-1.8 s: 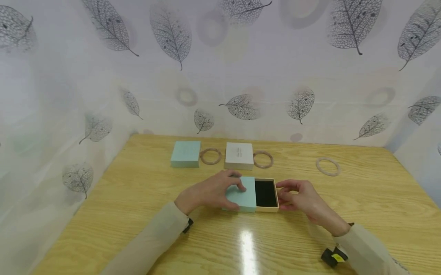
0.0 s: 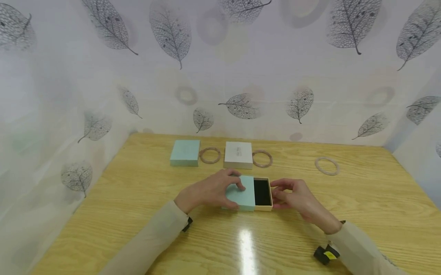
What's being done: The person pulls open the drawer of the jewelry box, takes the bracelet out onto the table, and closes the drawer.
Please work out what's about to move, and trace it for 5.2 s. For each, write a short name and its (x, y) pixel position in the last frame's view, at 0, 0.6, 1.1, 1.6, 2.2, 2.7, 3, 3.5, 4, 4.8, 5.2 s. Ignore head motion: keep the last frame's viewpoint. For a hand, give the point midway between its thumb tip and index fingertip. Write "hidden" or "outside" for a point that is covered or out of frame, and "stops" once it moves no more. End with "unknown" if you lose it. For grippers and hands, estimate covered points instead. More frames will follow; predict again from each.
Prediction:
right hand: (272, 190) (268, 190) (266, 190) (266, 190) (264, 189) (264, 190) (263, 189) (260, 189) (259, 189) (256, 189) (255, 189)

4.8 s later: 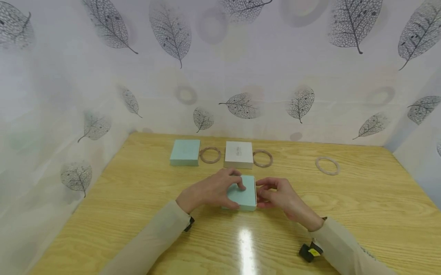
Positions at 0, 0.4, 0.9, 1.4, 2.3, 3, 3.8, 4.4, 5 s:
mint green jewelry box: (240, 192) (240, 193) (240, 193) (240, 194) (240, 194) (254, 191) (274, 188) (287, 183) (293, 179)
left hand: (241, 200) (241, 201) (240, 201) (242, 201) (242, 201) (256, 199) (274, 197) (289, 192) (297, 187)
right hand: (256, 189) (256, 189) (255, 189) (255, 189) (284, 195) (308, 200) (325, 203) (335, 204) (334, 204)

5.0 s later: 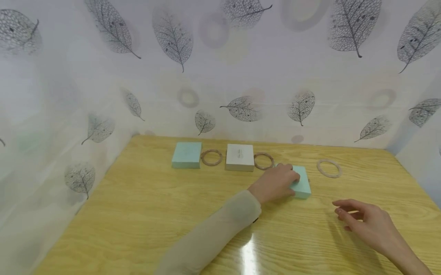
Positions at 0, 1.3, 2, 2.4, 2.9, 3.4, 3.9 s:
mint green jewelry box: (294, 181) (298, 170) (299, 167) stops
left hand: (297, 189) (301, 178) (302, 173) (302, 173) (302, 172) (304, 171) (306, 170)
right hand: (335, 207) (331, 207) (328, 206) stops

